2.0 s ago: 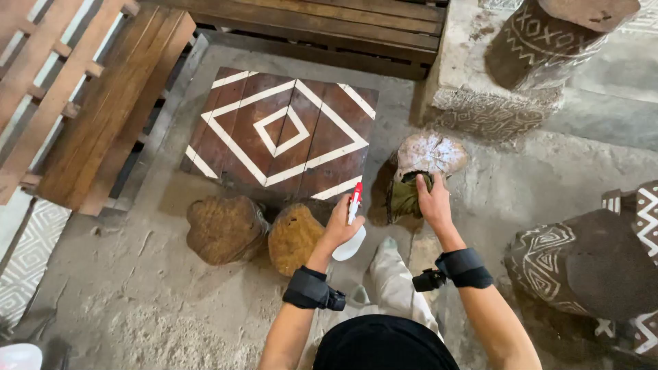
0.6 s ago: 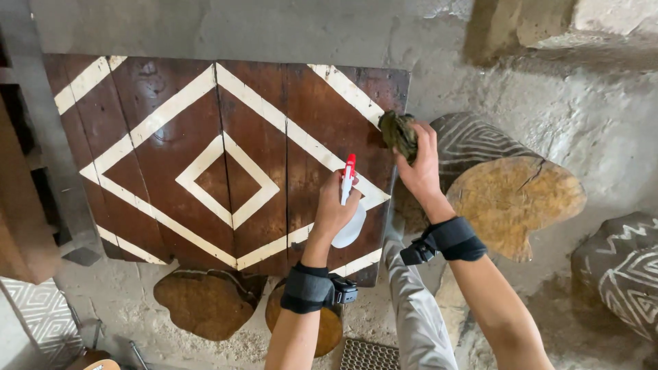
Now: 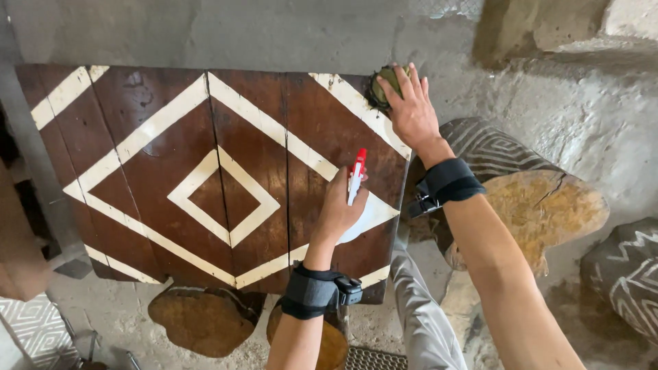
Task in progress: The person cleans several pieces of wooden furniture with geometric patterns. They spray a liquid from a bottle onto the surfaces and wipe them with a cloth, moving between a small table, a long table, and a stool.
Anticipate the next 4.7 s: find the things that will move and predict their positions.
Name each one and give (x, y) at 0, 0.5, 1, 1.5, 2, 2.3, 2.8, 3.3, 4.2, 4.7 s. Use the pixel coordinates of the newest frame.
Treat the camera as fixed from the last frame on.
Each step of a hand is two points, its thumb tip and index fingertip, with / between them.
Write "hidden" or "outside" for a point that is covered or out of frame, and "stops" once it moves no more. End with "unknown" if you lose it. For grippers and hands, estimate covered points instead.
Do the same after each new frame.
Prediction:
white spray bottle with red nozzle: (355, 197) (352, 241) (351, 311) (343, 349) (348, 355) (351, 358) (349, 346) (339, 307) (308, 244) (317, 232)
olive green cloth: (387, 88) (379, 152) (367, 239) (361, 281) (359, 289) (359, 292) (360, 287) (360, 225) (332, 137) (365, 182)
left hand: (363, 187)/(360, 175) (356, 231)/(354, 220) (356, 303)/(354, 292) (348, 343)/(346, 332) (351, 350)/(349, 338) (354, 354)/(352, 342) (351, 342)/(347, 329) (342, 303)/(340, 291) (312, 242)/(308, 227) (321, 224)/(318, 209)
right hand: (395, 108)/(380, 77) (390, 173)/(374, 150) (376, 259)/(363, 240) (371, 296)/(355, 281) (367, 304)/(354, 290) (367, 308)/(353, 295) (369, 298)/(349, 286) (373, 238)/(349, 222) (332, 152)/(321, 131) (381, 200)/(357, 183)

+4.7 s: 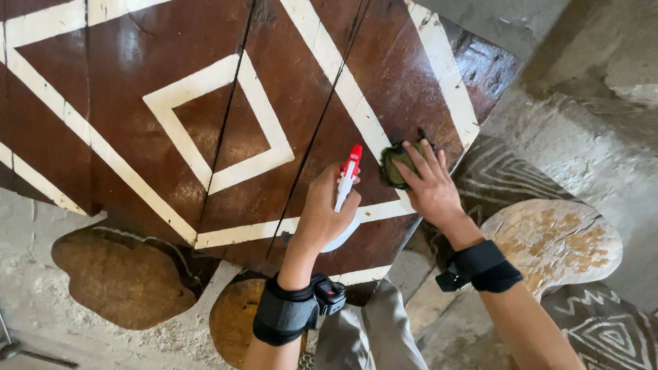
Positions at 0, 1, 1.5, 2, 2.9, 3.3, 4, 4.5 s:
white spray bottle with red nozzle: (344, 199) (329, 184) (331, 175) (306, 182) (268, 320) outside outside outside
olive green cloth: (402, 162) (348, 132) (421, 81) (366, 27) (300, 244) (289, 279) outside outside
left hand: (354, 191)/(354, 172) (338, 170)/(335, 153) (340, 156)/(340, 142) (311, 161)/(310, 144) (271, 302)/(270, 289) (253, 355)/(250, 343) outside outside
right hand: (411, 189)/(395, 159) (342, 168)/(331, 137) (431, 107)/(421, 72) (359, 59)/(354, 14) (308, 261)/(288, 244) (302, 292)/(281, 278) outside outside

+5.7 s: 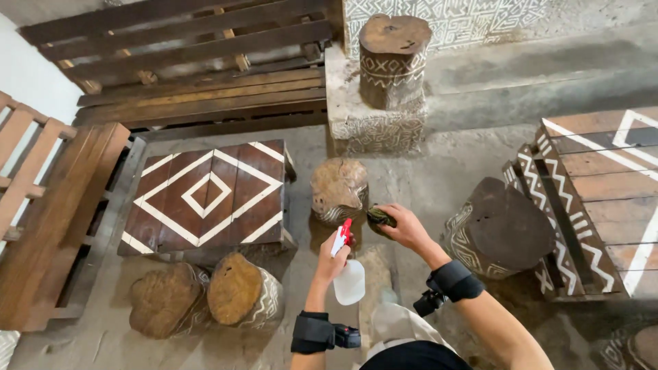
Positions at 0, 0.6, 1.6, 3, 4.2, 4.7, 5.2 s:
white spray bottle with red nozzle: (347, 264) (452, 328) outside outside hidden hidden hidden
olive green cloth: (380, 217) (468, 271) outside outside hidden hidden hidden
left hand: (347, 247)/(351, 236) (447, 311)/(441, 298) outside outside unknown
right hand: (382, 227)/(377, 208) (475, 279)/(461, 261) outside outside unknown

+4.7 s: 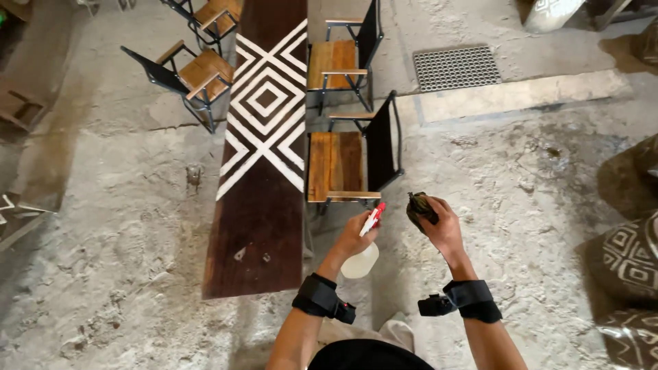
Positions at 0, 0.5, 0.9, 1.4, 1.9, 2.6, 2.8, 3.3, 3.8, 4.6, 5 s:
white spray bottle with red nozzle: (363, 245) (249, 255) (224, 274) (198, 286) (161, 235) (183, 182) (202, 169) (226, 155) (247, 130) (246, 130) (244, 142)
olive green cloth: (421, 210) (313, 225) (282, 243) (252, 253) (202, 219) (221, 188) (235, 182) (256, 189) (280, 196) (271, 153) (275, 191)
left hand: (375, 230)/(378, 220) (263, 246)/(266, 238) (236, 261)/(241, 249) (210, 274)/(215, 262) (172, 230)/(178, 219) (192, 180)/(201, 177) (208, 170)/(218, 169) (229, 157)/(237, 158) (247, 130)/(256, 132) (245, 130)/(252, 133) (245, 143)/(253, 144)
right hand: (419, 214)/(423, 195) (315, 233)/(318, 213) (285, 252)/(285, 231) (254, 262)/(254, 242) (201, 225)/(207, 209) (218, 192)/(227, 183) (231, 184)/(240, 178) (251, 189)/(261, 189) (279, 193)/(288, 195) (261, 154)/(272, 147) (265, 195)/(276, 189)

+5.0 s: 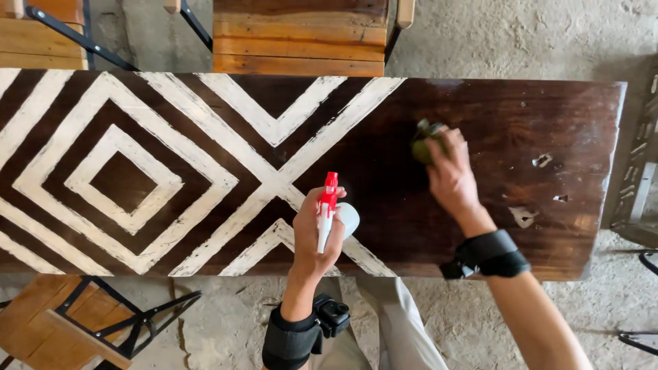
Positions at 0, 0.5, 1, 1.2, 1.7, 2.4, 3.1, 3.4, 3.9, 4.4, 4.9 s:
white spray bottle with red nozzle: (332, 215) (331, 229) (328, 260) (328, 272) (313, 298) (337, 341) (392, 357) (369, 353) (305, 333) (253, 338) (223, 342)
olive green cloth: (429, 143) (428, 89) (333, 195) (359, 229) (403, 164) (357, 265) (480, 237) (468, 232) (408, 225) (292, 228) (267, 243)
left hand: (335, 214)/(339, 192) (331, 230)/(332, 206) (328, 263)/(329, 240) (328, 273)/(327, 250) (313, 300)/(312, 277) (336, 340)/(336, 321) (391, 355)/(389, 339) (369, 351)/(367, 334) (305, 331)/(304, 316) (253, 339)/(251, 322) (222, 344)/(219, 328)
right hand: (433, 167)/(429, 140) (421, 111)/(428, 79) (343, 213)/(328, 195) (382, 240)/(360, 228) (408, 184)/(400, 160) (374, 280)/(356, 266) (480, 257)/(481, 235) (461, 251)/(467, 228) (400, 241)/(406, 219) (295, 244)/(286, 223) (283, 255)/(262, 241)

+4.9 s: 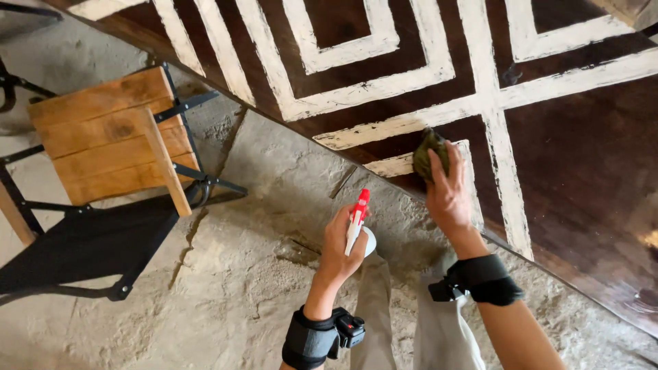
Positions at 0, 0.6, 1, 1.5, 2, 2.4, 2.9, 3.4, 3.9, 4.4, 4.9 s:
white spray bottle with red nozzle: (360, 227) (365, 217) (364, 216) (397, 195) (386, 160) (410, 152) (388, 141) (335, 103) outside outside outside
olive green cloth: (431, 157) (494, 100) (395, 78) (414, 168) (532, 176) (534, 172) (535, 170) (496, 127) (443, 48) (355, 73) (470, 64)
left hand: (357, 229)/(362, 211) (363, 218)/(365, 198) (365, 219)/(364, 196) (396, 197)/(402, 176) (384, 159)/(399, 148) (410, 151)/(427, 144) (389, 142)/(405, 130) (337, 105)/(355, 92) outside outside outside
right hand: (434, 179)/(432, 151) (487, 126)/(496, 89) (397, 105)/(387, 73) (432, 194)/(413, 169) (511, 195)/(539, 169) (509, 194)/(542, 171) (507, 188)/(544, 164) (469, 149)/(505, 121) (423, 74)/(451, 36) (357, 98)/(355, 65) (451, 95)/(470, 58)

